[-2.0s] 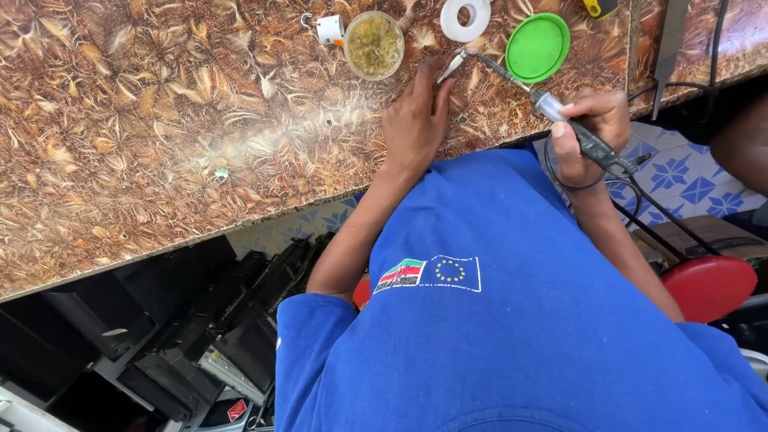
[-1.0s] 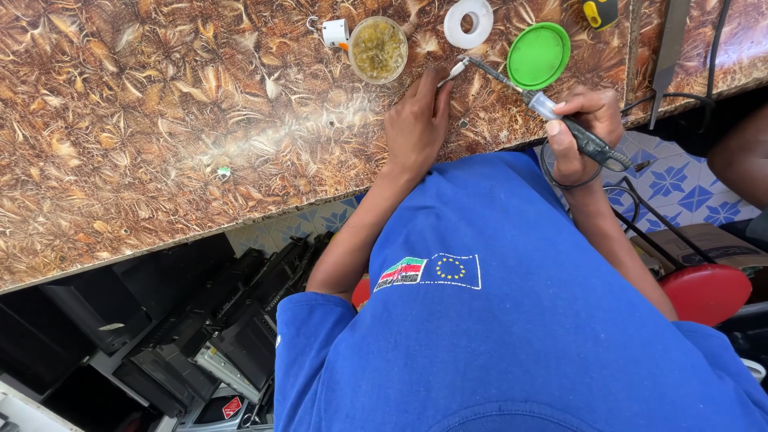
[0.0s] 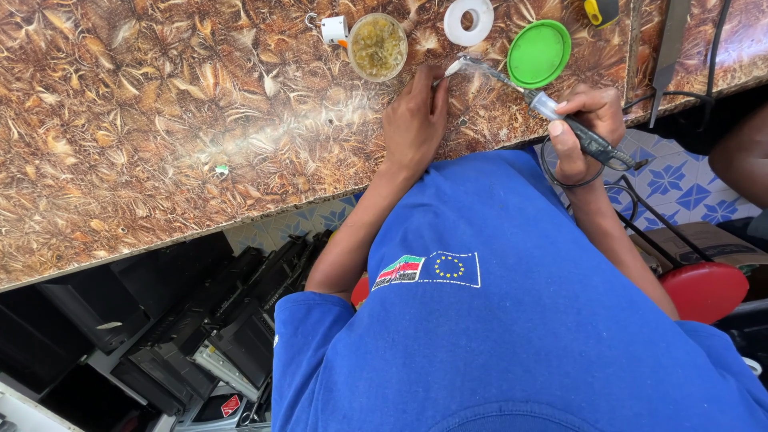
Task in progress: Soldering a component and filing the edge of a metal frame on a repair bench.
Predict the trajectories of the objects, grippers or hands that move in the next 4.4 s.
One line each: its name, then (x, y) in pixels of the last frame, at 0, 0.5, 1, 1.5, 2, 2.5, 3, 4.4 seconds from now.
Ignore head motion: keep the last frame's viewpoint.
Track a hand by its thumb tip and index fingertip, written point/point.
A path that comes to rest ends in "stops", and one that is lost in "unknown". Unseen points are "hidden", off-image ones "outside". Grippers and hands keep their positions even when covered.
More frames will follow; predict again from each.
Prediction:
soldering iron: (544, 104) (570, 93) (563, 85) (642, 102) (613, 107) (577, 128) (533, 124) (522, 119)
right hand: (556, 121)/(564, 110) (595, 91)/(589, 94) (586, 77)/(586, 94) (648, 139)/(661, 109) (601, 144)/(646, 138) (572, 155)/(587, 124) (539, 142)/(552, 118) (530, 139)/(539, 117)

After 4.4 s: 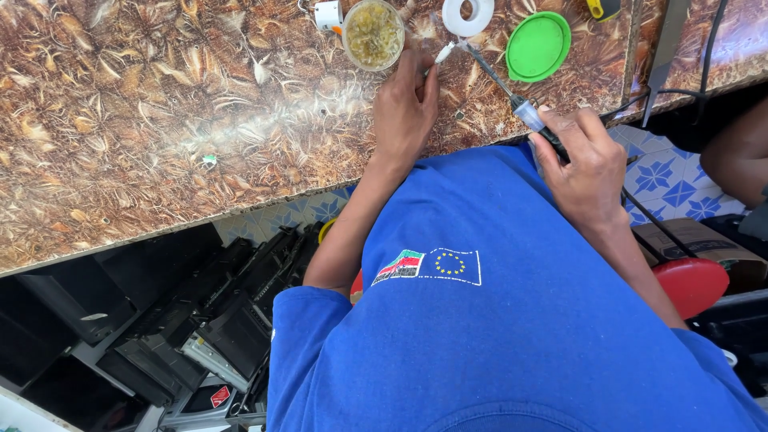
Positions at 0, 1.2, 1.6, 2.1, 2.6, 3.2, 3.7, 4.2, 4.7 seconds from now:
soldering iron: (526, 112) outside outside (653, 76) (612, 110) (583, 79) (567, 78) (570, 73) (568, 71)
small white connector plug: (444, 53) (452, 50) (458, 56) (461, 68) (464, 59) (464, 50) stops
left hand: (434, 71)/(431, 71) (439, 68)/(437, 63) (443, 71)/(442, 72) (449, 80)/(447, 80) (454, 74)/(459, 61) (456, 68)/(455, 48) stops
right hand: (533, 132)/(543, 110) (736, 41)/outside (702, 33)/(744, 27) (644, 174)/(671, 100) (639, 127)/(656, 113) (616, 73)/(615, 80) (593, 86)/(594, 77) (597, 76)/(599, 72) (594, 75)/(595, 72)

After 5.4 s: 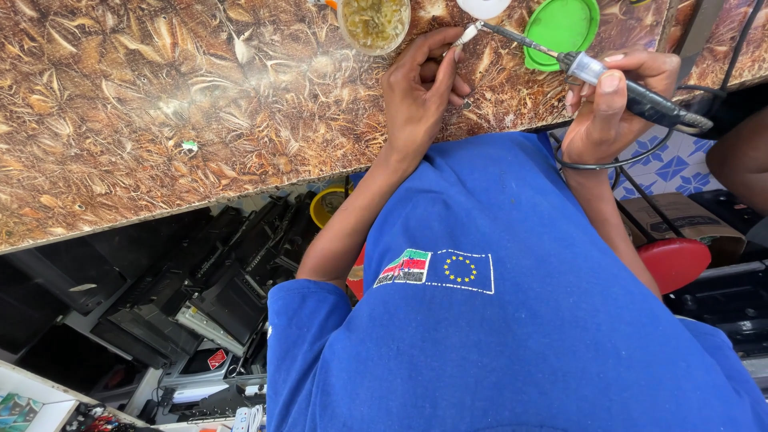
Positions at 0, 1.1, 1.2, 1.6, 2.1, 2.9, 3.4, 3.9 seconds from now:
soldering iron: (584, 67) (589, 72) (596, 79) (725, 166) hidden hidden hidden (735, 228)
small white connector plug: (468, 34) (467, 39) (466, 42) (477, 121) (519, 165) (651, 142) (663, 149) (557, 121)
left hand: (457, 54)/(459, 32) (456, 58)/(459, 36) (455, 59)/(459, 40) (467, 133)/(464, 118) (506, 167)/(502, 156) (651, 128)/(655, 137) (662, 138)/(672, 145) (538, 130)/(554, 112)
right hand: (614, 74)/(613, 67) (620, 78)/(623, 72) (630, 86)/(632, 79) (765, 210)/(682, 182) outside unknown

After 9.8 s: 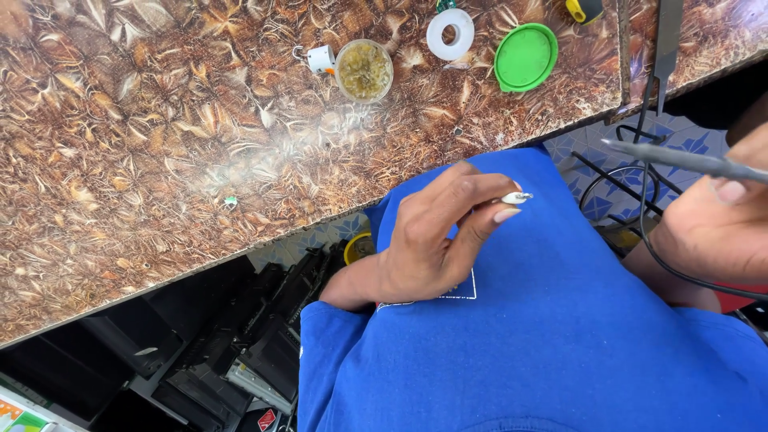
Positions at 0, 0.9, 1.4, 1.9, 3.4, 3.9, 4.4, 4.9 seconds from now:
soldering iron: (744, 174) (759, 176) (756, 176) (766, 160) (717, 148) (706, 148) stops
small white connector plug: (514, 198) (509, 197) (509, 197) (512, 194) (485, 199) stops
left hand: (504, 214)/(511, 191) (493, 196)/(501, 174) (492, 200)/(501, 175) (493, 196)/(502, 173) (492, 204)/(476, 213) stops
right hand: outside/(747, 203) outside outside/(767, 147) outside/(760, 152) (767, 126)/(732, 125) (751, 125)/(723, 123) (751, 125)/(721, 126) (751, 129)/(724, 130)

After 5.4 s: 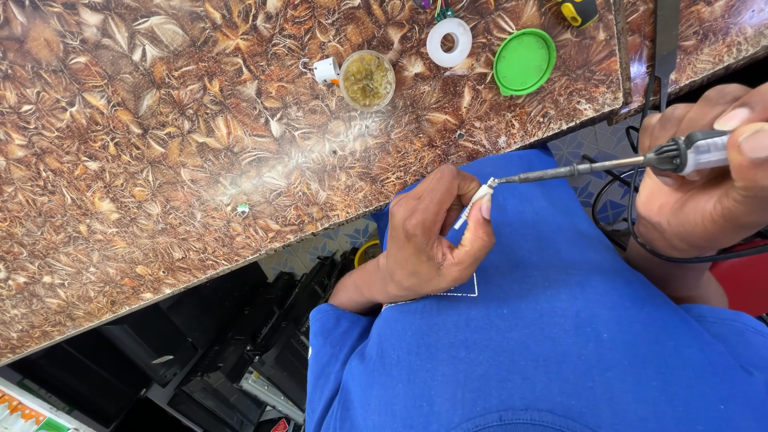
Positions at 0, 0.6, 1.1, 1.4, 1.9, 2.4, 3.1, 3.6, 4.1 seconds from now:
right hand: (740, 129)/(717, 129) (746, 126)/(720, 128) (744, 126)/(722, 131) (735, 127)/(719, 130) (729, 122)/(717, 129) (732, 123)/(717, 130) (729, 117)/(709, 160) (731, 111)/(709, 164) (740, 112)/(711, 156)

